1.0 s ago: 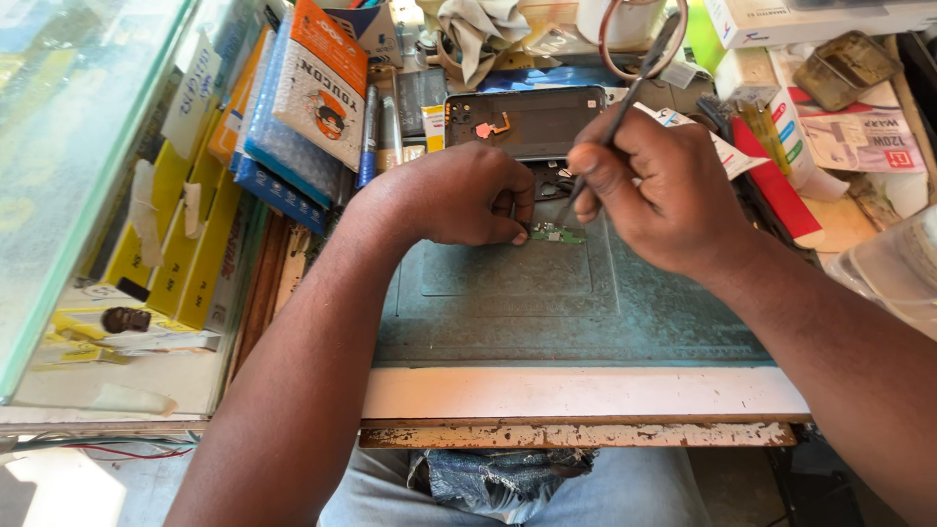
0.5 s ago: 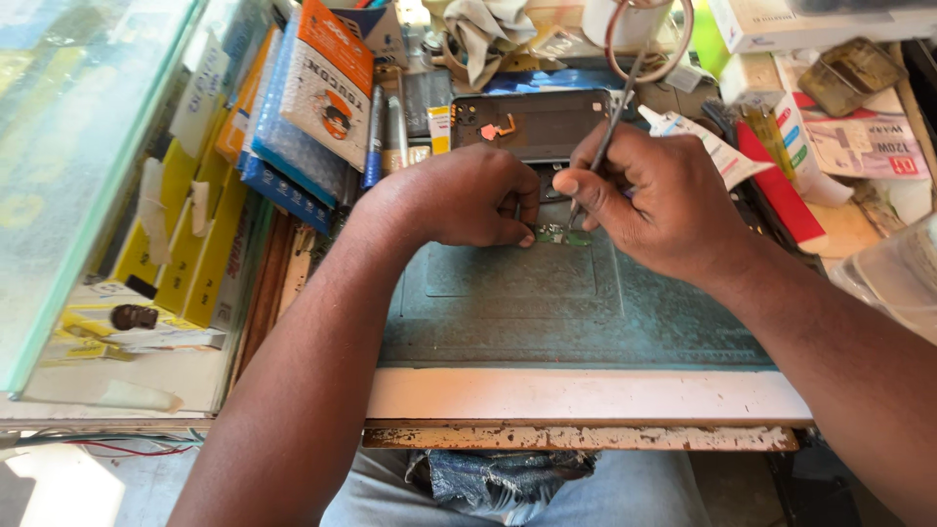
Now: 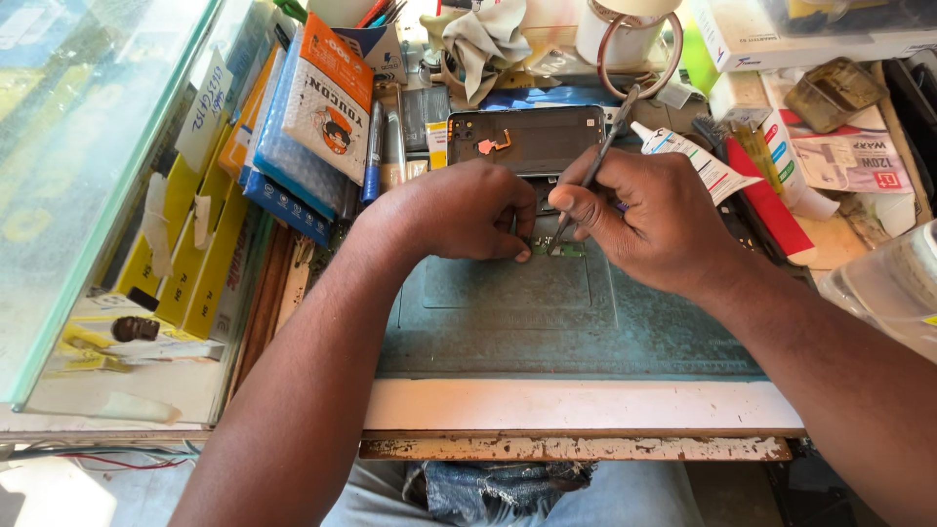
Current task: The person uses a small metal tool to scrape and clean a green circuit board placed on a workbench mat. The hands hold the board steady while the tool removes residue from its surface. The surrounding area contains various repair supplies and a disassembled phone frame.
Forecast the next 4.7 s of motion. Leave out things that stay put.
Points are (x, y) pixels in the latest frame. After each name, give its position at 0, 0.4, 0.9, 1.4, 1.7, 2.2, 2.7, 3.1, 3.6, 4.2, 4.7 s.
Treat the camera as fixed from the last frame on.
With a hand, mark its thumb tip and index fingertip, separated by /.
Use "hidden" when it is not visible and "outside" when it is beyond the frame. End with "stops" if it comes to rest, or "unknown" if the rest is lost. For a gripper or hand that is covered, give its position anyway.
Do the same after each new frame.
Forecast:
thin dark metal scraping tool: (594, 167) (594, 159) (601, 158) (591, 171) (584, 179) (583, 187) (575, 192) (575, 193) (575, 193) (616, 162) (634, 161)
right hand: (557, 200)/(567, 201) (568, 181)/(584, 208) (573, 179)/(574, 197) (560, 196)/(570, 211) (557, 209)/(562, 211) (553, 216)/(558, 215) (547, 224)/(556, 216) (549, 225)/(557, 217) (547, 226)/(557, 220) (588, 175)/(579, 191) (609, 177)/(584, 190)

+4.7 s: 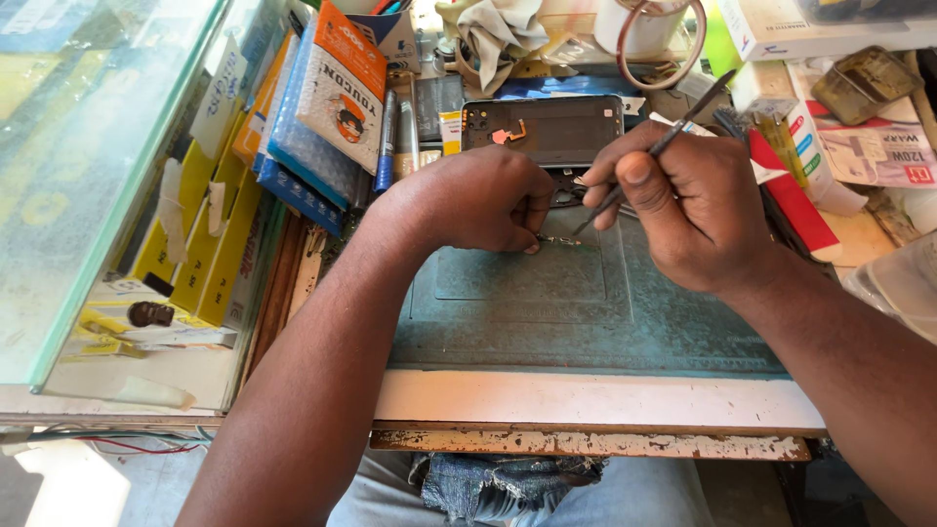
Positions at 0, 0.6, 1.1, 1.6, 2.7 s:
thin dark metal scraping tool: (654, 151) (626, 165) (608, 190) (599, 179) (620, 143)
right hand: (628, 167)/(600, 181) (594, 181)/(585, 195) (570, 216)/(567, 210) (559, 220)/(549, 179) (566, 195)/(559, 159)

